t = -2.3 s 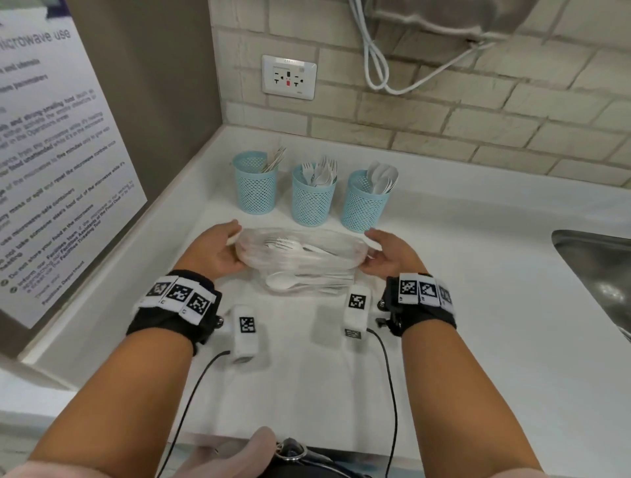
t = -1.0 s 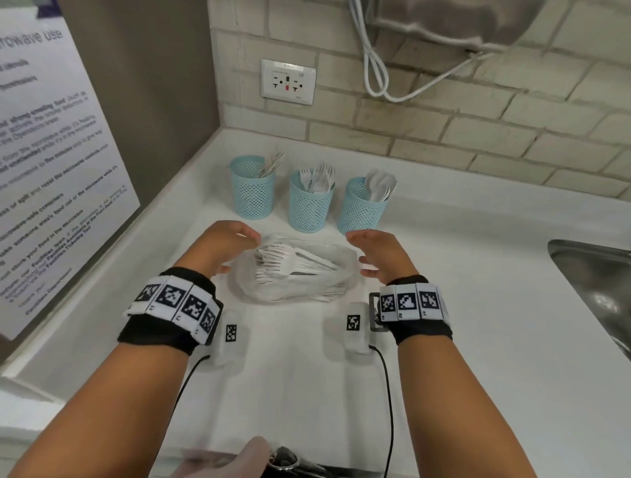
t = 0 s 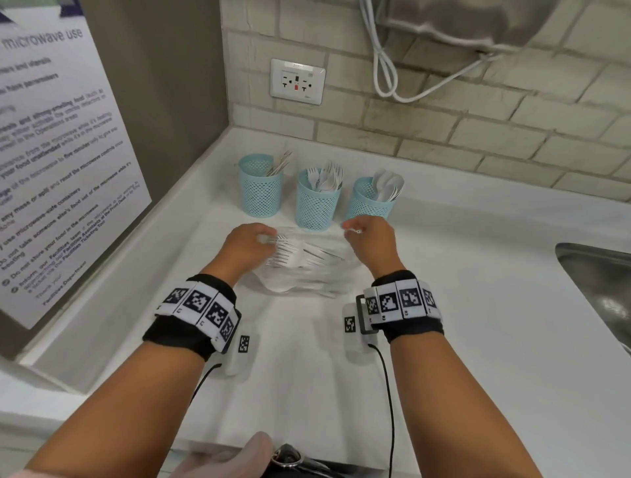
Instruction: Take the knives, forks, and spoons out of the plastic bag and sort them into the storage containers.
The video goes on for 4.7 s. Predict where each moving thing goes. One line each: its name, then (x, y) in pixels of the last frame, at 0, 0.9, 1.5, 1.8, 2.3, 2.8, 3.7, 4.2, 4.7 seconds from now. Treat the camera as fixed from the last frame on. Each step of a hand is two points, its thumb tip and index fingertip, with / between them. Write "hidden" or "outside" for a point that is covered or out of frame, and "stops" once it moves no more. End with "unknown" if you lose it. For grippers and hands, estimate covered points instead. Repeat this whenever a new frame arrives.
clear plastic bag of cutlery: (304, 264) (289, 269) (289, 271) (303, 272) stops
bunch of white plastic forks: hidden (292, 249) (297, 250) (320, 198) (309, 209) (312, 206) (300, 216) (309, 211) (310, 207)
white plastic spoon: hidden hidden (309, 242) (333, 195) (316, 202) (318, 199) (335, 198) (390, 185) hidden
left hand: (271, 243)/(273, 232) (267, 255)/(268, 226) (270, 254)/(268, 226) (311, 217)/(304, 209) (315, 215)/(320, 217) (313, 220)/(310, 218) (302, 210)/(312, 223) (310, 216)/(314, 218) (308, 203)/(319, 208)
right hand: (348, 231)/(342, 225) (294, 267)/(318, 254) (302, 252)/(312, 257) (318, 193)/(313, 188) (304, 193)/(325, 183) (314, 188)/(327, 175) (350, 167)/(370, 164) (399, 155)/(406, 159) (327, 165)/(333, 175)

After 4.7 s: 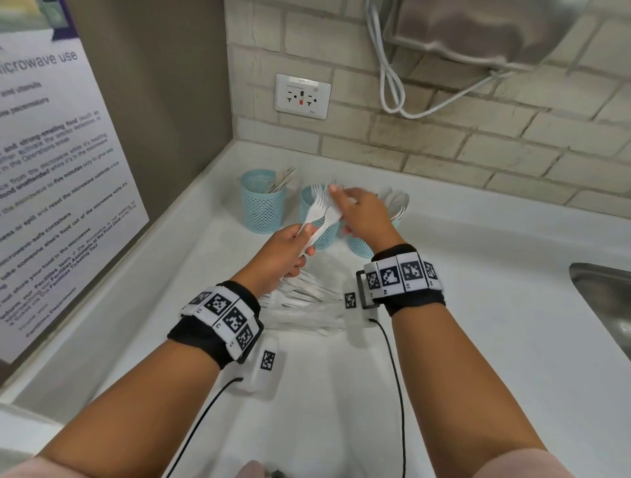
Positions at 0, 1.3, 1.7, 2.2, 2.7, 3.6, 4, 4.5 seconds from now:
clear plastic bag of cutlery: (308, 301) (308, 301) (308, 301) (308, 301) (308, 301) (308, 301) (294, 292) (289, 296)
bunch of white plastic forks: (313, 227) (310, 227) (308, 233) (313, 238) (320, 229) (328, 204) (318, 201) hidden
left hand: (310, 223)/(322, 229) (313, 238)/(315, 237) (303, 230)/(315, 243) (305, 230)/(318, 240) (307, 242)/(312, 239) (301, 232)/(291, 232) (253, 266)/(268, 256) (258, 269)/(271, 243)
right hand: (330, 184)/(336, 193) (331, 193)/(318, 202) (331, 200)/(315, 200) (313, 204)/(318, 209) (334, 204)/(332, 198) (366, 180)/(366, 172) (338, 198)/(327, 181) (307, 283)/(310, 277)

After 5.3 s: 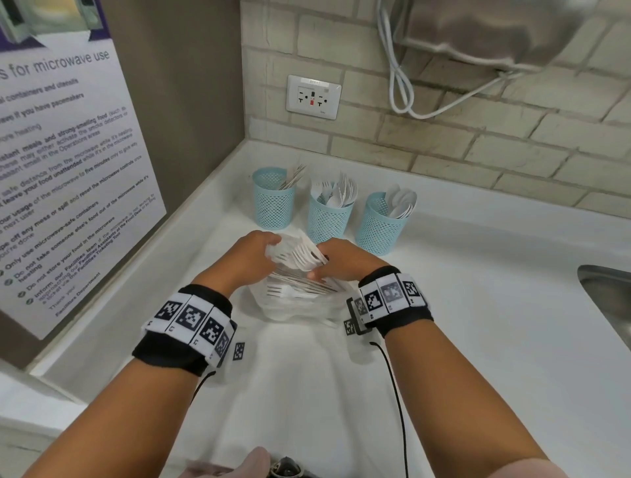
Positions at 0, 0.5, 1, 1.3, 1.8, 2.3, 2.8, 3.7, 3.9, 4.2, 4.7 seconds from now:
bunch of white plastic forks: (308, 258) (325, 213) (311, 223) (286, 216) (244, 200) (244, 203) (279, 206) (313, 220) (319, 215) (319, 229) (321, 234)
white plastic knife: hidden (341, 245) (334, 243) (327, 215) (302, 157) hidden hidden hidden hidden hidden hidden
left hand: (274, 261)/(278, 234) (329, 227)/(334, 237) (322, 230)/(333, 237) (297, 217)/(307, 227) (248, 200)/(263, 211) (251, 208)/(261, 212) (276, 207)/(289, 214) (307, 217)/(321, 229) (313, 220)/(323, 233) (310, 218)/(327, 233) (317, 229)/(336, 249)
right hand: (306, 276)/(321, 272) (319, 203)/(311, 200) (321, 201)/(305, 209) (319, 194)/(306, 211) (312, 138)/(315, 128) (288, 177)/(281, 171) (289, 186)/(295, 184) (330, 203)/(326, 187) (326, 190)/(325, 187) (335, 207)/(334, 189) (323, 204)/(325, 189)

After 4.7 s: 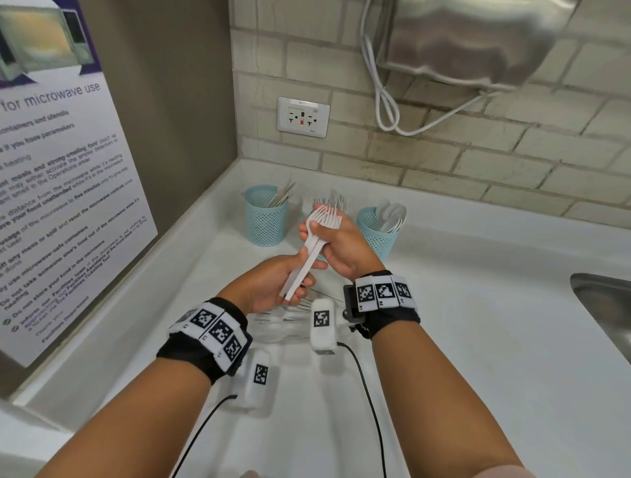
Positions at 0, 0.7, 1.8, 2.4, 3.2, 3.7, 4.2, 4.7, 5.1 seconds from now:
clear plastic bag of cutlery: (287, 319) (287, 319) (290, 301) (275, 309) (274, 312) (294, 309) stops
bunch of white plastic forks: (312, 250) (334, 221) (312, 215) hidden hidden hidden hidden hidden hidden
white plastic fork: hidden hidden hidden hidden hidden (310, 229) (300, 243) (302, 246) (323, 221)
white plastic spoon: hidden hidden hidden hidden hidden (321, 226) (308, 250) (295, 254) (287, 236)
pair of white plastic knives: hidden hidden hidden hidden hidden (298, 253) (287, 265) (286, 254) (274, 238)
left hand: (307, 246)/(327, 265) (298, 239)/(290, 242) (255, 284)/(269, 260) (253, 284)/(267, 256) (250, 287)/(269, 258) (309, 256)/(314, 247) (302, 248)/(313, 256) (298, 256)/(303, 256) (280, 241)/(289, 246)
right hand: (313, 221)/(314, 206) (352, 198)/(356, 203) (318, 200)/(305, 202) (289, 306)/(303, 297) (288, 319)/(299, 312) (303, 227)/(297, 224) (295, 230)/(293, 236) (303, 232)/(315, 219) (349, 200)/(350, 179)

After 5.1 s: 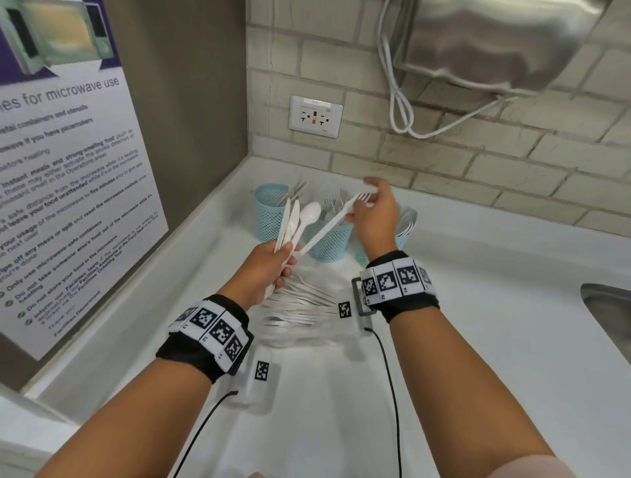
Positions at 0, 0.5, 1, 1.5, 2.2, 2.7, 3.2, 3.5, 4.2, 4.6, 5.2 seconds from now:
clear plastic bag of cutlery: (304, 311) (304, 311) (304, 311) (304, 311) (304, 311) (304, 311) (298, 305) (294, 302) (290, 307) (287, 314) (291, 314)
white plastic spoon: (297, 237) (290, 236) (302, 236) (392, 205) hidden hidden hidden hidden hidden hidden hidden
pair of white plastic knives: (284, 239) (275, 254) (285, 252) (308, 256) (309, 265) (293, 279) (307, 173) (291, 180) (292, 190) stops
left hand: (289, 241)/(299, 246) (283, 242)/(290, 237) (298, 242)/(305, 238) (318, 234)/(332, 236) (319, 247)/(337, 250) (302, 222)/(329, 251) (277, 288)/(274, 274) (252, 281)/(272, 281) (258, 286)/(276, 265) (259, 289)/(279, 266) (264, 287)/(282, 266)
right hand: (361, 202)/(363, 181) (344, 192)/(338, 192) (312, 194)/(326, 188) (428, 170)/(421, 172) (356, 180)/(361, 169) (304, 232)/(295, 224) (344, 147)/(342, 143) (306, 150)/(303, 144) (301, 298)/(301, 296) (296, 318)/(305, 305) (293, 318)/(303, 314)

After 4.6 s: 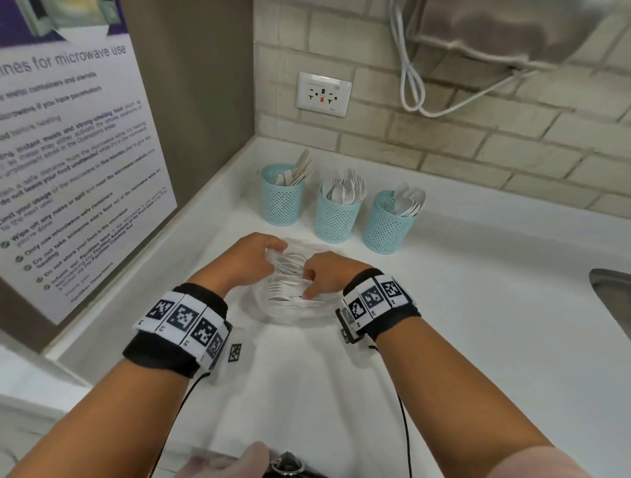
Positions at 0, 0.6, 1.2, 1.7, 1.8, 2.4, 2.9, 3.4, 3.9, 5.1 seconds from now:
clear plastic bag of cutlery: (294, 288) (297, 288) (299, 292) (299, 292) (299, 295) (312, 300) stops
white plastic spoon: hidden hidden hidden hidden (294, 277) (329, 232) (328, 238) (334, 232) (409, 189) hidden
white plastic knife: hidden hidden hidden hidden hidden (320, 241) (313, 233) (314, 222) (317, 217) (326, 123)
white plastic fork: hidden hidden hidden hidden hidden (321, 222) (308, 227) (308, 222) (311, 214) (258, 194)
left hand: (267, 266)/(286, 244) (271, 263)/(289, 244) (272, 264)/(289, 245) (269, 260)/(288, 246) (269, 260)/(284, 244) (330, 237)/(339, 248) (321, 237)/(330, 236) (327, 238)/(329, 235) (316, 215)/(331, 228) (262, 194)/(279, 198)
right hand: (303, 296)/(311, 283) (299, 295)/(310, 291) (287, 301)/(289, 293) (290, 302)/(306, 298) (295, 294)/(304, 293) (320, 201)/(314, 204) (324, 212)/(330, 205) (346, 209)/(343, 198) (434, 163)/(428, 162) (349, 100)/(347, 100)

